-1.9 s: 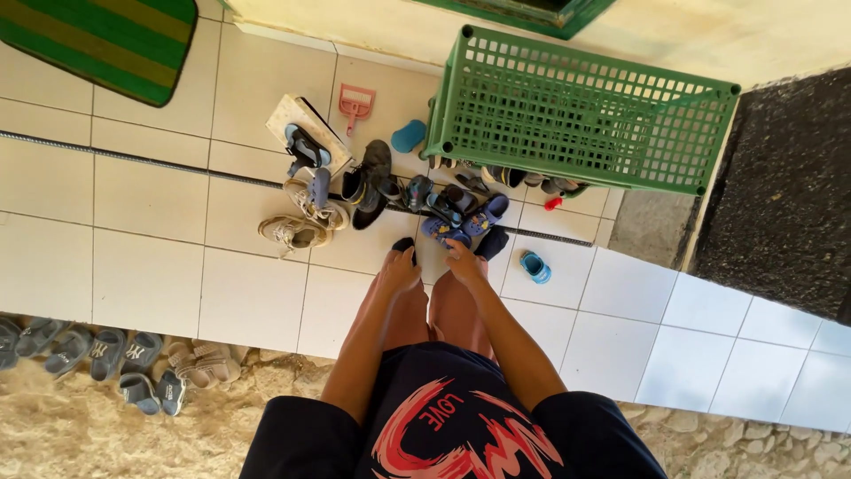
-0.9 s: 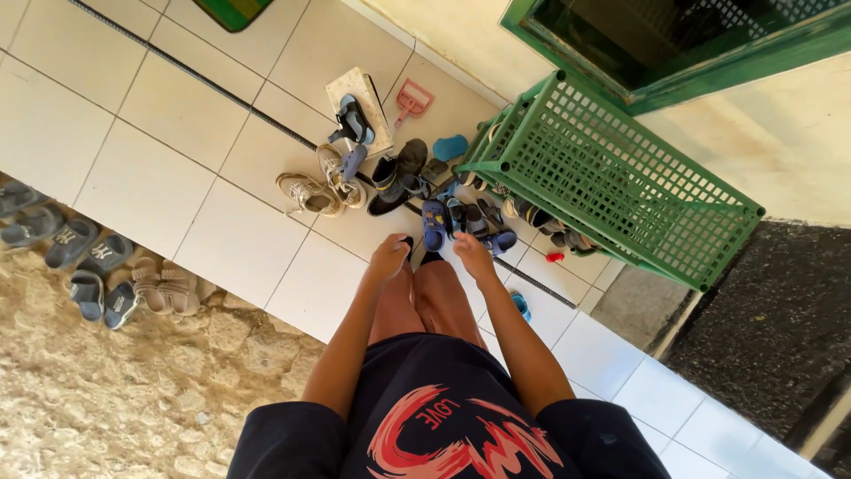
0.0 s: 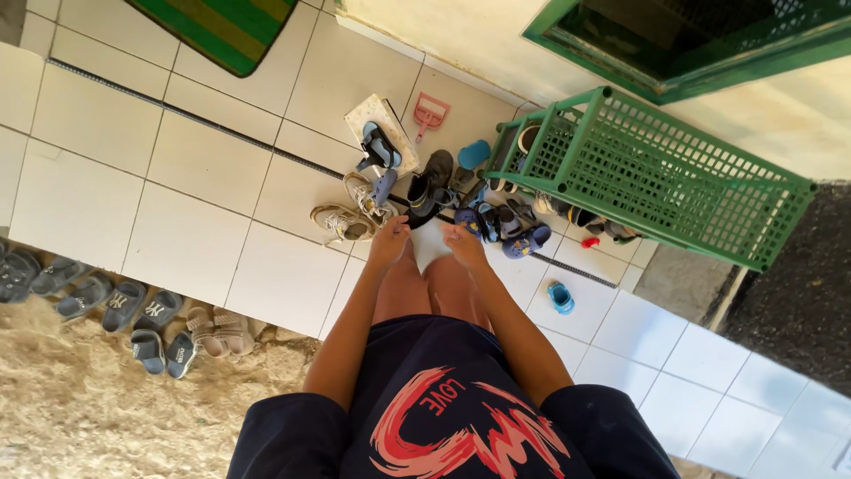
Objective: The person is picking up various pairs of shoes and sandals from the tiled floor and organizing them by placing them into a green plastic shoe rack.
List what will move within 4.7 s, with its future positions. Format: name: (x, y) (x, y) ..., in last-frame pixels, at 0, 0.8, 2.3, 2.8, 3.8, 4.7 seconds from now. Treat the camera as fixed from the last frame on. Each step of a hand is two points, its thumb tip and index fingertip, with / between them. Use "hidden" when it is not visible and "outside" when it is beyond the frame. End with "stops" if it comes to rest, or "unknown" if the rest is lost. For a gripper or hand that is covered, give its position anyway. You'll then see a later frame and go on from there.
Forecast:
dark grey sneaker: hidden hidden hidden (532, 247) (471, 201) (471, 201)
left hand: (409, 228)/(406, 216) (404, 232)/(404, 221) (547, 228)/(537, 218) (531, 249)/(524, 246) (475, 272)/(467, 267) (524, 205)/(514, 204)
right hand: (445, 237)/(442, 226) (432, 242)/(431, 234) (544, 233)/(545, 237) (536, 250)/(537, 254) (488, 276)/(491, 272) (512, 220)/(510, 225)

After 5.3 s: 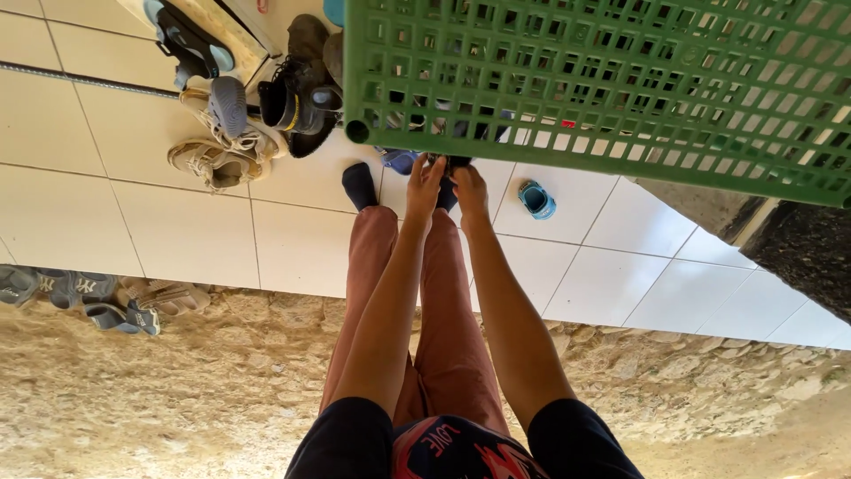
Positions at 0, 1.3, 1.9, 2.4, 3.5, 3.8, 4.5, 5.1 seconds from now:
black loafer with chain trim: (449, 166) (379, 133) stops
small navy clog with yellow star: hidden hidden (517, 75) (535, 57) (447, 183) stops
left hand: (441, 160)/(432, 152) (448, 193)/(441, 184) (503, 90)/(490, 87) (528, 82)/(514, 78) (523, 171)/(520, 169) (560, 114)/(555, 114) (597, 80)/(572, 71) (578, 108)/(557, 107)
right hand: (459, 164)/(453, 166) (472, 205)/(476, 200) (532, 99)/(521, 99) (538, 94)/(532, 93) (569, 170)/(566, 159) (598, 141)/(585, 130) (683, 99)/(670, 109) (656, 99)/(656, 117)

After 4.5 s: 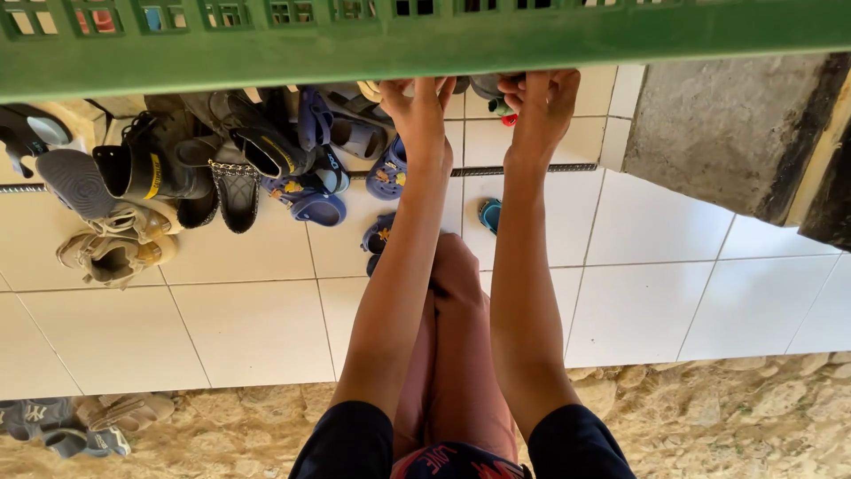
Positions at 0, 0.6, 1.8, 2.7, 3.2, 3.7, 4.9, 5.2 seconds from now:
brown leather boot (left of pair): (423, 81) (420, 87) (399, 122) (329, 226) (198, 189) (154, 167) stops
brown leather boot (right of pair): (512, 79) (504, 80) (470, 117) (388, 202) (266, 162) (223, 163) stops
left hand: (431, 59)/(412, 58) (423, 99)/(413, 105) (407, 166)/(397, 162) (314, 298)/(325, 306) (151, 269)/(179, 279) (186, 278)/(185, 265) (296, 49)/(296, 39) (319, 21)/(308, 1)
right hand: (540, 54)/(539, 73) (512, 65)/(526, 88) (482, 155)/(502, 139) (383, 272)/(398, 254) (210, 238)/(227, 217) (211, 283)/(234, 241) (339, 51)/(350, 41) (362, 17)/(384, 1)

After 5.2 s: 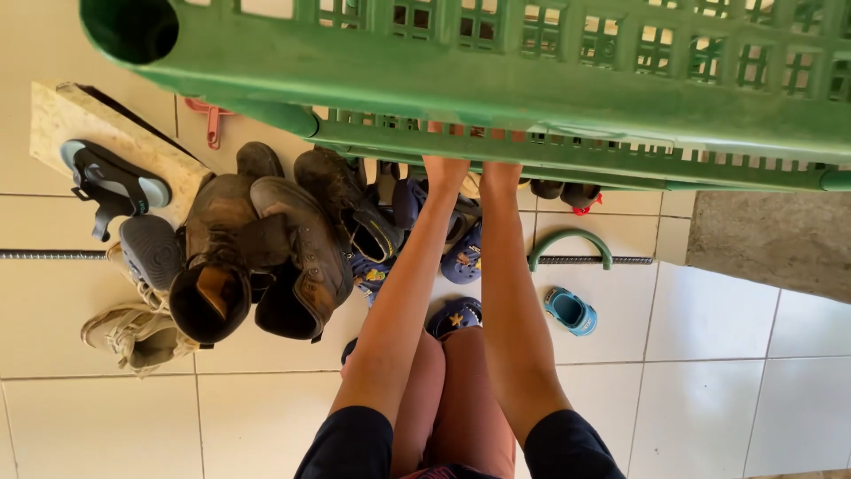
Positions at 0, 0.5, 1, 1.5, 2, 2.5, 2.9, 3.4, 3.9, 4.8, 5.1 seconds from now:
black strap sandal with cream sole: hidden (457, 175) (385, 269) (267, 291) (213, 101) stops
left hand: (462, 118)/(455, 100) (428, 174)/(431, 167) (398, 317)/(400, 294) (236, 367)/(236, 341) (269, 385)/(251, 356) (347, 423)/(326, 376) (382, 418)/(364, 380) (381, 418)/(367, 373) (412, 396)/(403, 364) (500, 292)/(489, 278) (523, 235)/(507, 204)
right hand: (500, 117)/(513, 105) (466, 190)/(462, 173) (432, 327)/(428, 305) (264, 393)/(266, 349) (292, 402)/(300, 372) (381, 429)/(379, 392) (428, 401)/(418, 374) (482, 385)/(468, 354) (513, 411)/(507, 387) (526, 294)/(524, 283) (532, 240)/(560, 216)

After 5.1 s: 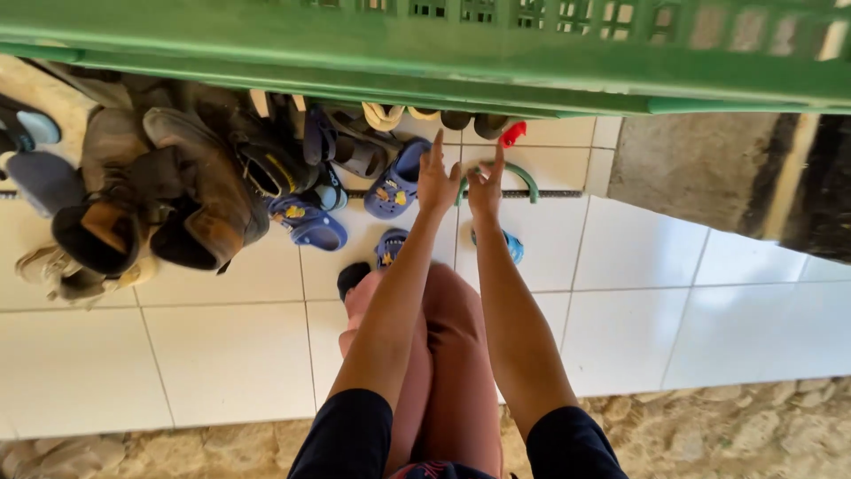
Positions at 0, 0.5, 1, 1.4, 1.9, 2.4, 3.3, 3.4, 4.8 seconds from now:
black ballet flat (left of pair): (456, 120) (458, 134) (431, 176) (379, 262) (194, 266) outside outside stops
black ballet flat (right of pair): (492, 125) (491, 141) (467, 189) (431, 256) (251, 240) outside (15, 94) stops
black strap sandal with cream sole: hidden hidden hidden hidden hidden hidden (371, 62) (371, 62) (403, 116)
left hand: (456, 165)/(438, 129) (459, 163)/(459, 141) (434, 234)/(428, 213) (406, 317)/(392, 293) (229, 332)/(214, 305) outside (258, 266)/(246, 244) (290, 236)/(277, 215) (345, 164)/(345, 145)
right hand: (470, 172)/(501, 144) (478, 168)/(491, 153) (455, 242)/(469, 224) (444, 318)/(449, 289) (296, 329)/(307, 288) (5, 240)/(36, 179) (328, 266)/(342, 247) (350, 239)/(362, 225) (401, 169)/(396, 184)

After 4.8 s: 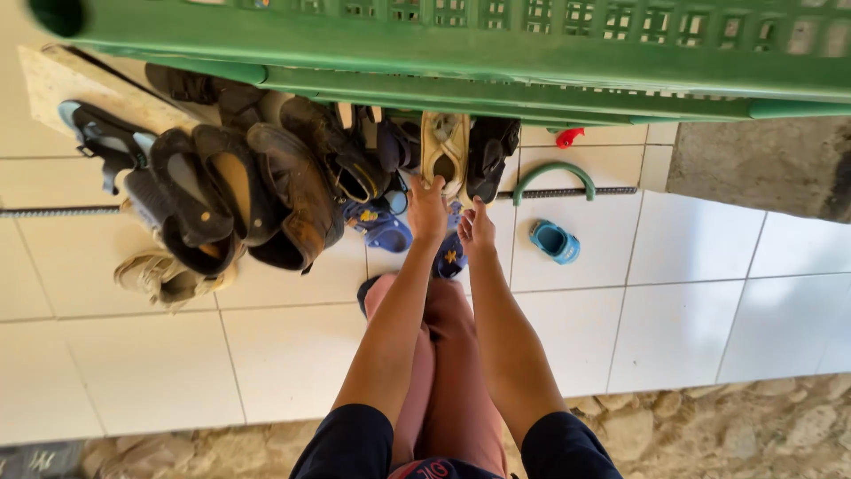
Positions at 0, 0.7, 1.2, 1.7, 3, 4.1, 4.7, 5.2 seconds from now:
cream sneaker: (444, 150) (376, 264) (229, 225) (126, 155) (142, 168) stops
black strap sandal with cream sole: (489, 157) (426, 261) (279, 216) (196, 120) (266, 75) stops
cream sneaker: hidden hidden hidden hidden hidden hidden (454, 148) (416, 226)
left hand: (440, 197)/(442, 182) (371, 327)/(363, 306) (153, 312)/(124, 283) (60, 253)/outside (383, 264)/(372, 243) (421, 112)/(414, 101) (444, 176)/(441, 152) (420, 268)/(417, 235)
right hand: (477, 197)/(471, 209) (439, 303)/(447, 326) (290, 264)/(311, 295) (196, 231)/(248, 224) (400, 264)/(407, 256) (436, 129)/(443, 116) (448, 178)/(462, 168) (422, 270)/(435, 251)

